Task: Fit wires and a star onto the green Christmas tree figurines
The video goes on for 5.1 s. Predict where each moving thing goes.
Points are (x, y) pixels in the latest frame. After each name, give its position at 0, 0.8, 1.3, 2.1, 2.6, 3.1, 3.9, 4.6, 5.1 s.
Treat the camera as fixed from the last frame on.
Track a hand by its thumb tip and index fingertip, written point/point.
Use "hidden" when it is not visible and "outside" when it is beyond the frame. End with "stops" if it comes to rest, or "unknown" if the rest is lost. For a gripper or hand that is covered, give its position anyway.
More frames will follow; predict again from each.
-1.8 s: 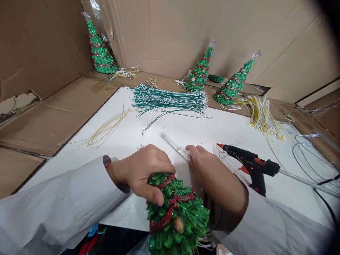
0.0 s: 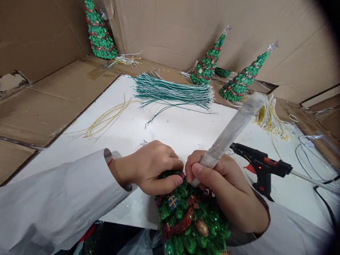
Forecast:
green Christmas tree figurine: (187, 211) (187, 212) (187, 212) (183, 202) (181, 189) (176, 184) stops
white tape-wrapped pointed tool: (227, 138) (216, 142) (213, 142) (203, 140) (187, 151) stops
yellow and white LED wire: hidden hidden hidden hidden hidden hidden (106, 69) (218, 121) (207, 118)
left hand: (181, 181)/(174, 183) (177, 171)/(171, 179) (178, 169)/(170, 180) (169, 177)/(181, 169) (173, 163)/(176, 162) (131, 102)/(126, 101) (111, 72)/(114, 81) (199, 87)/(217, 76) (183, 82)/(191, 78)
right hand: (188, 164)/(197, 190) (190, 165)/(193, 183) (189, 163)/(193, 183) (190, 145)/(194, 166) (194, 146)/(205, 165) (202, 145)/(206, 162) (199, 146)/(203, 163) (220, 169)/(215, 170) (216, 162)/(205, 153)

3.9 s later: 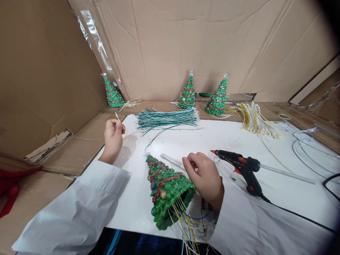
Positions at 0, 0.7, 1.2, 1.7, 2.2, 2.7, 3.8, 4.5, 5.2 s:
green Christmas tree figurine: (166, 186) (166, 186) (166, 186) (166, 186) (166, 186) (166, 193) (161, 201) (160, 194) (159, 188)
yellow and white LED wire: (118, 119) (176, 139) (173, 137) (163, 134) (164, 134) (182, 130) (177, 149) (177, 138) (175, 154)
left hand: (121, 120)/(123, 124) (167, 120)/(167, 117) (159, 119)/(159, 118) (153, 116)/(152, 113) (154, 118)/(154, 116) (167, 192)/(185, 172) (150, 213)/(175, 197) unknown
right hand: (184, 158)/(191, 171) (180, 167)/(181, 170) (181, 164)/(178, 160) (172, 169)/(172, 167) (174, 174)/(177, 174) (178, 166)/(183, 168) (171, 182)/(178, 181) (171, 178)/(176, 177) (166, 174)/(174, 177)

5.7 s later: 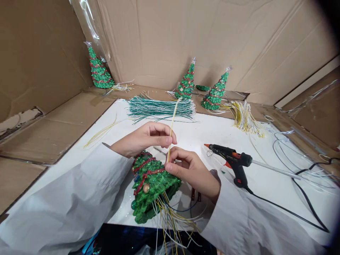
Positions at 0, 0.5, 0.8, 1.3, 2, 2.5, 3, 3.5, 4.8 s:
green Christmas tree figurine: (152, 181) (152, 182) (150, 184) (149, 184) (153, 190) (154, 193) (155, 194) (154, 197) (156, 198)
yellow and white LED wire: (172, 131) (163, 141) (166, 141) (168, 155) (169, 161) (170, 167) (171, 178) hidden hidden
left hand: (177, 141)/(174, 146) (169, 172)/(169, 171) (169, 175)/(167, 172) (172, 153)/(171, 156) (171, 172)/(174, 172) (172, 184)/(173, 182) (174, 173)/(171, 171) (173, 186)/(174, 186) (178, 183)/(171, 183)
right hand: (162, 170)/(171, 169) (166, 213)/(174, 216) (163, 191)/(169, 208) (169, 202)/(183, 220) (169, 209)/(174, 226) (169, 201)/(177, 226) (174, 206)/(182, 231) (171, 205)/(172, 221) (171, 206)/(174, 222)

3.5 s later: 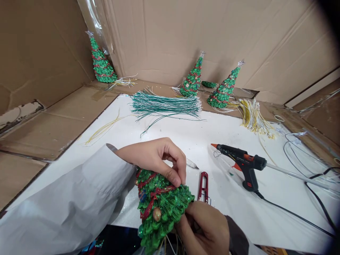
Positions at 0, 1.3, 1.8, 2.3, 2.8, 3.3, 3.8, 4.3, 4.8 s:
black and orange hot glue gun: (245, 160) (245, 160) (245, 160) (245, 160) (254, 170) (252, 228) (244, 226) stops
left hand: (182, 190)/(183, 189) (187, 186)/(179, 186) (187, 191)/(172, 184) (188, 191)/(178, 189) (186, 151)/(180, 153) (187, 150)/(181, 151) (190, 153)/(182, 154) stops

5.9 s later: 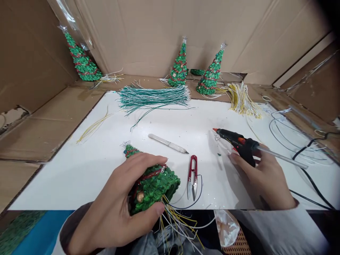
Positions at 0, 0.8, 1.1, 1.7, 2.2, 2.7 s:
black and orange hot glue gun: (239, 144) (204, 147) (219, 136) (227, 133) stops
left hand: (162, 201)/(167, 163) (162, 201)/(169, 170) (162, 201)/(168, 170) (163, 201)/(167, 170) (164, 201)/(169, 170) (164, 204)/(166, 172)
right hand: (234, 152)/(242, 148) (217, 157)/(213, 146) (223, 147)/(218, 144) (240, 153)/(240, 146) (164, 200)/(160, 201) (165, 196)/(164, 215)

